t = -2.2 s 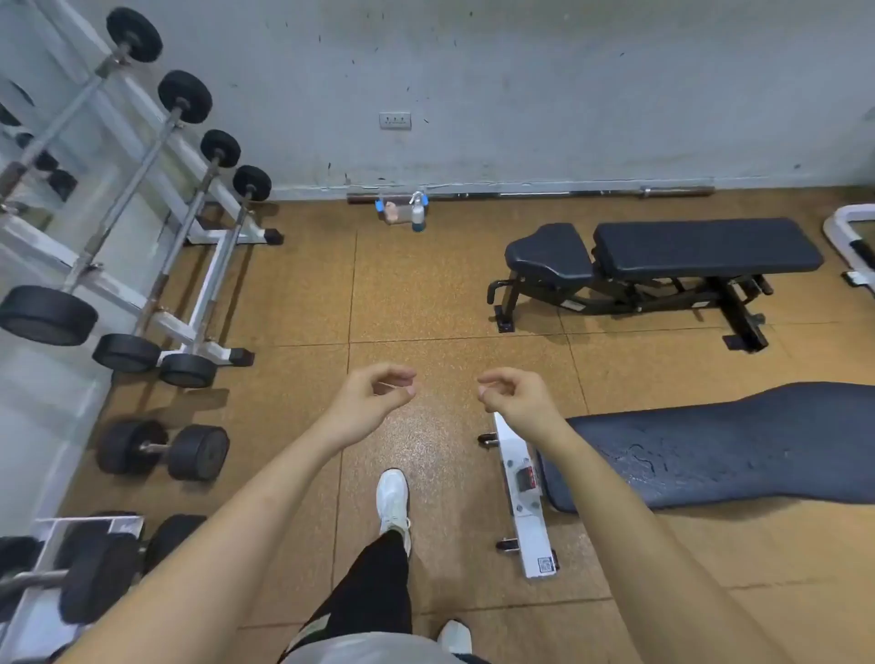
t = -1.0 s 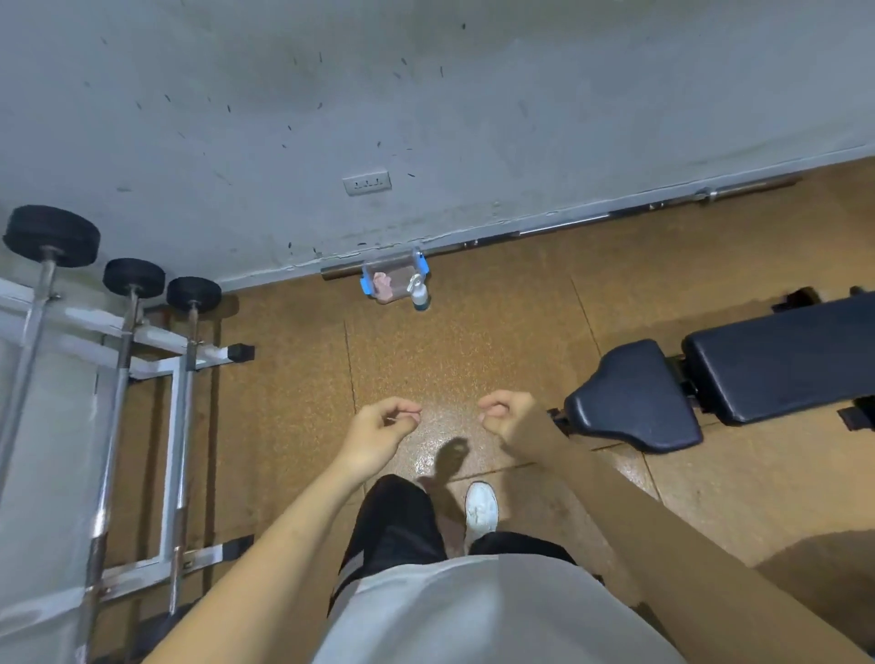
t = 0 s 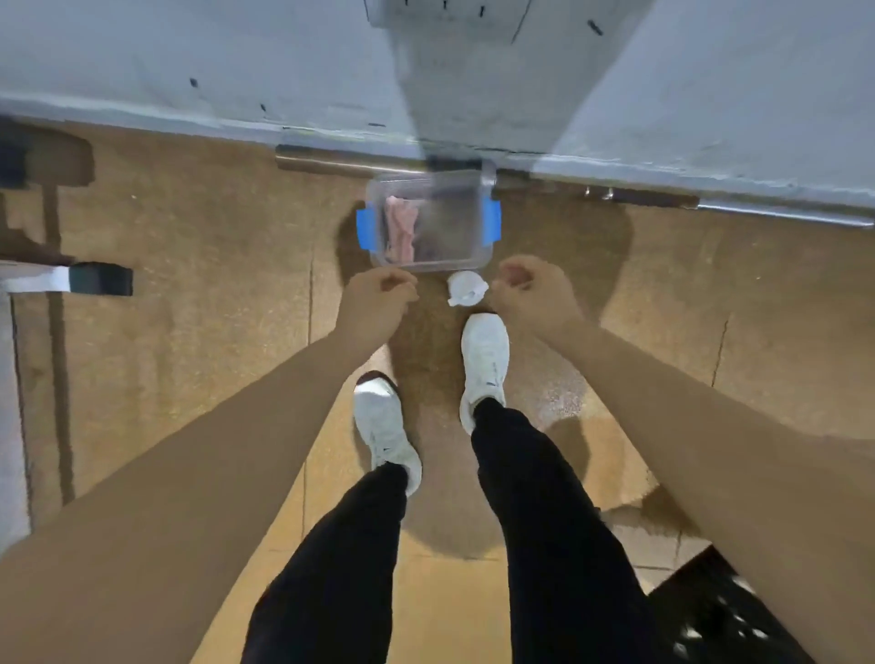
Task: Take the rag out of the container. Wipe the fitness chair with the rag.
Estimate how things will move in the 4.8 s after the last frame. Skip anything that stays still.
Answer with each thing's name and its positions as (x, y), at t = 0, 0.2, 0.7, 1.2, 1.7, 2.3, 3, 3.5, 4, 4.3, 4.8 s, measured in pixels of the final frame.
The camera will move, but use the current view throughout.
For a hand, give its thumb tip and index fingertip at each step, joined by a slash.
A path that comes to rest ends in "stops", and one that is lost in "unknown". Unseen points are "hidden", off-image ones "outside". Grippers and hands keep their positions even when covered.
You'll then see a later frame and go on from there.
pink and white striped rag: (401, 227) (401, 227) (402, 216) (453, 226) (523, 320) (738, 656) outside outside outside outside outside
left hand: (412, 295)/(421, 292) (425, 238)/(427, 233) (419, 242)/(409, 216) (452, 259)/(451, 231) (507, 296)/(517, 286) (792, 663)/(760, 662) outside outside outside outside outside
right hand: (493, 288)/(496, 274) (487, 250)/(501, 221) (478, 254)/(495, 211) (473, 254)/(487, 217) (547, 345)/(553, 331) outside/(737, 621) outside outside outside outside outside

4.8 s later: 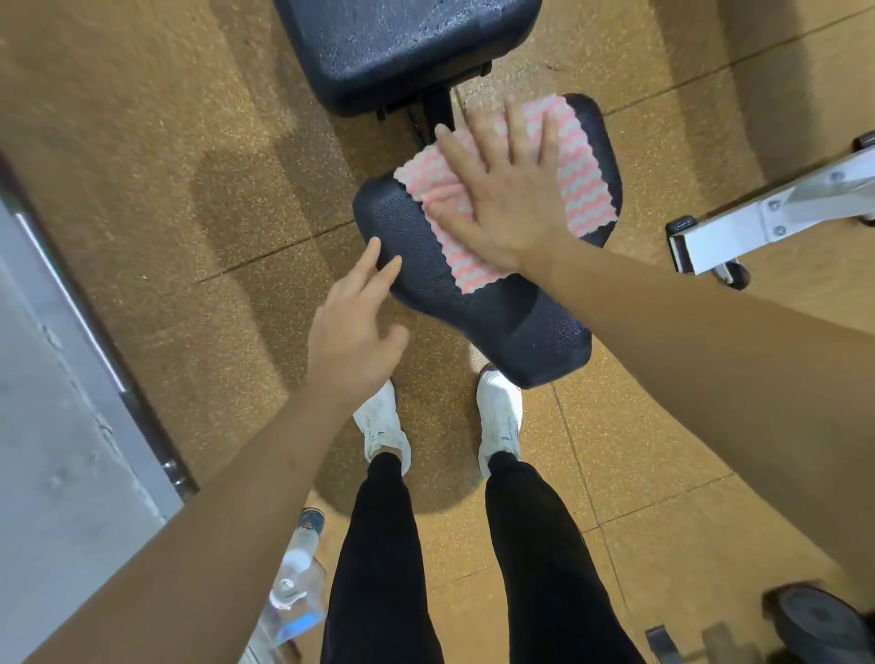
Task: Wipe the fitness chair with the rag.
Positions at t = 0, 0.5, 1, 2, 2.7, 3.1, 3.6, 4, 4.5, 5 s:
pink and white striped rag: (503, 189) (459, 235) (534, 171) (552, 351) (482, 314) (494, 318) (426, 266) (430, 220) (551, 175) (574, 160)
left hand: (396, 326)/(395, 250) (406, 319)/(401, 276) (445, 299)/(384, 233) (431, 312)/(392, 240) (463, 347)/(459, 340) (471, 288)/(460, 305) (416, 222)/(392, 226) (462, 167)/(432, 147) (609, 145)/(602, 61) (626, 138)/(592, 134)
right hand: (435, 198)/(449, 127) (397, 289)/(375, 220) (502, 172)/(526, 106) (500, 376)/(575, 327) (503, 337)/(508, 279) (552, 287)/(589, 235) (541, 309)/(589, 250) (542, 309)/(589, 250) (556, 331)/(605, 279) (565, 351)/(591, 312)

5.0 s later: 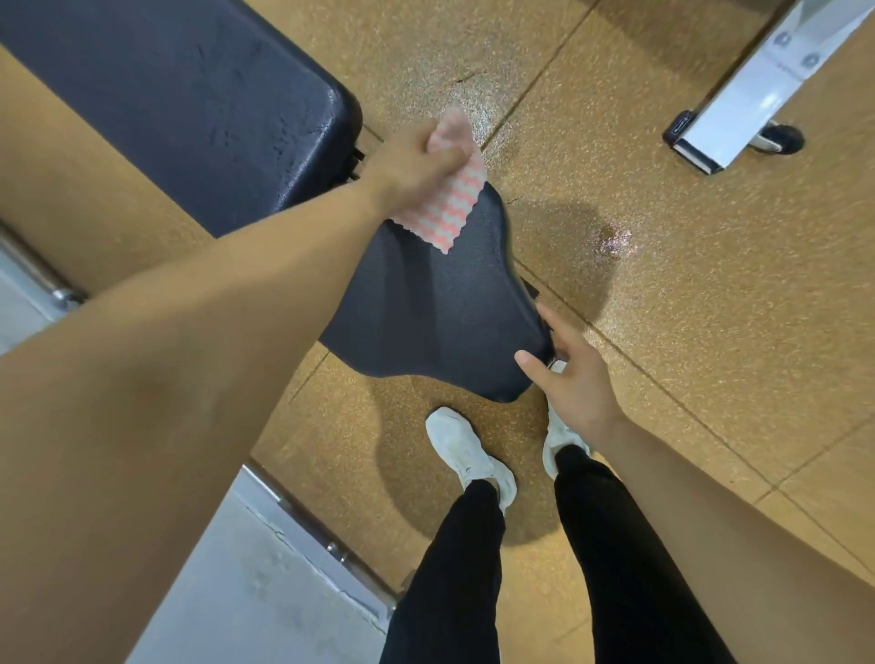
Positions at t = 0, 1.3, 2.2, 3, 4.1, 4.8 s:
pink and white striped rag: (444, 189) (505, 439) (150, 362) (209, 153) (238, 197) (222, 55)
left hand: (468, 149)/(452, 156) (489, 400)/(500, 405) (140, 387)/(149, 375) (133, 195)/(122, 166) (142, 172)/(110, 124) (143, 176)/(115, 125)
right hand: (522, 355)/(536, 305) (559, 436)/(561, 392) (162, 324)/(165, 317) (218, 148)/(229, 125) (225, 241)/(213, 203) (187, 79)/(208, 24)

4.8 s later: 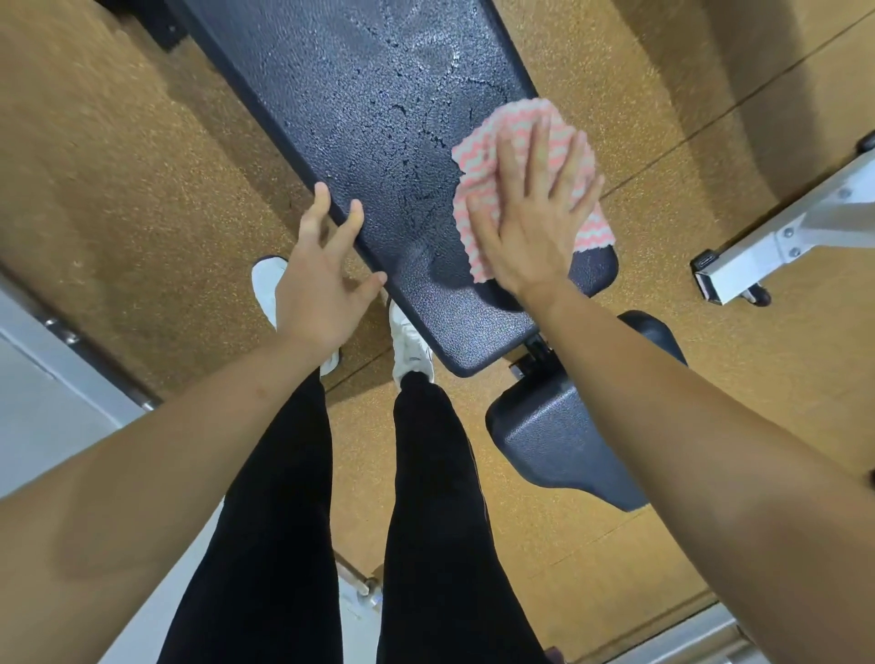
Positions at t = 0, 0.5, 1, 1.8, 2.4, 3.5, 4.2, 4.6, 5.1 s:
pink and white striped rag: (526, 189) (439, 247) (485, 105) (448, 111) (373, 27) (294, 10) outside outside outside
left hand: (381, 274)/(357, 203) (310, 185)/(275, 121) (310, 185)/(282, 124) (286, 196)/(285, 124) (167, 15)/outside outside outside outside outside
right hand: (475, 193)/(510, 138) (378, 293)/(376, 236) (455, 93)/(504, 25) (384, 138)/(398, 69) (284, 74)/outside (211, 77)/outside outside outside outside

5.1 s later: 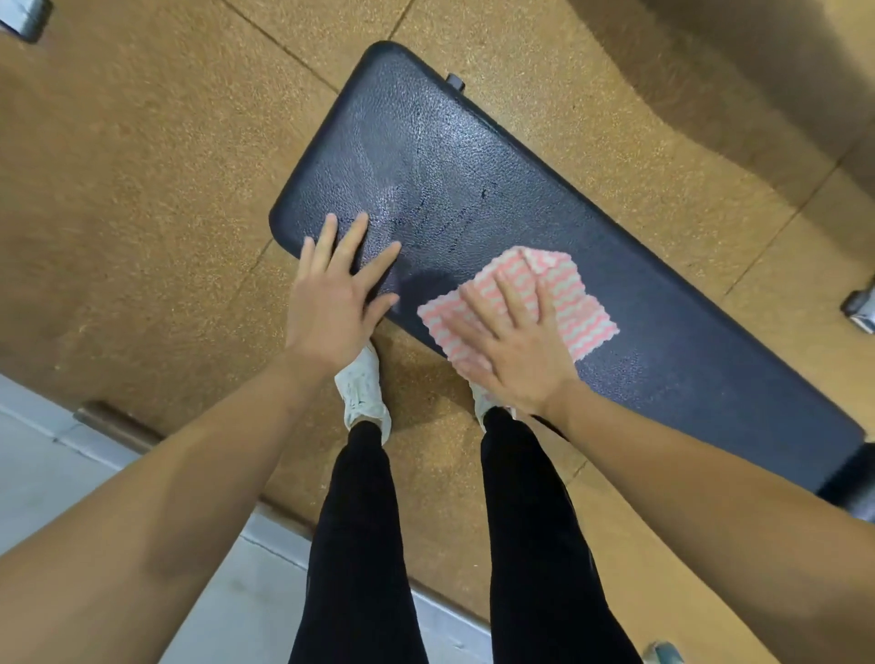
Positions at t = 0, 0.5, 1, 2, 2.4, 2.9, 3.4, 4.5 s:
pink and white striped rag: (517, 315) (506, 198) (495, 309) (420, 275) (401, 156) (349, 173) (344, 142) (562, 225)
left hand: (391, 289)/(388, 242) (383, 289)/(381, 242) (383, 250)/(363, 185) (313, 250)/(293, 197) (294, 240)/(279, 197) (250, 255)/(247, 242) (303, 242)/(270, 221) (423, 308)/(373, 267)
right hand: (462, 362)/(451, 310) (450, 200)/(463, 141) (447, 361)/(432, 314) (364, 331)/(350, 279) (345, 193)/(344, 130) (285, 233)/(291, 195) (275, 146)/(341, 133) (549, 208)/(555, 158)

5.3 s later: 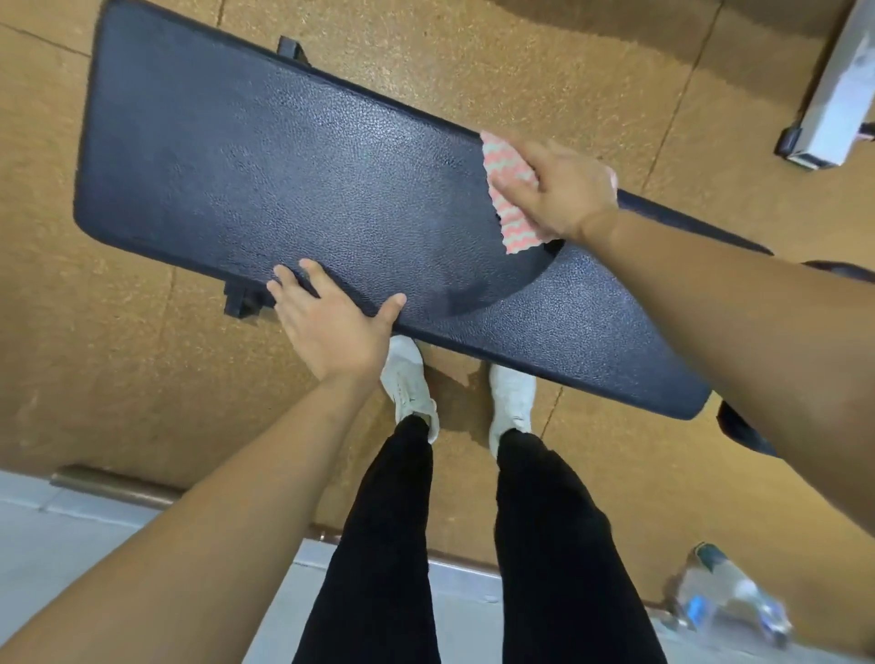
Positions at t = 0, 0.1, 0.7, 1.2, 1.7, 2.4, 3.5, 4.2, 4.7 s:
pink and white striped rag: (520, 192) (528, 196) (635, 239) (721, 273) (699, 386) (684, 423) (672, 398) (632, 386) (519, 353)
left hand: (401, 290)/(298, 262) (401, 290)/(303, 262) (578, 383)/(568, 312) (610, 392)/(598, 340) (610, 389)/(599, 337) (682, 425)/(660, 437) (646, 409)/(629, 405) (618, 363)/(615, 373) (505, 324)/(504, 339)
right hand: (496, 173)/(507, 132) (507, 173)/(521, 136) (633, 216)/(635, 181) (730, 265)/(742, 227) (691, 391)/(725, 360) (694, 425)/(678, 422) (707, 408)/(721, 411) (715, 396)/(726, 379) (623, 371)/(630, 312)

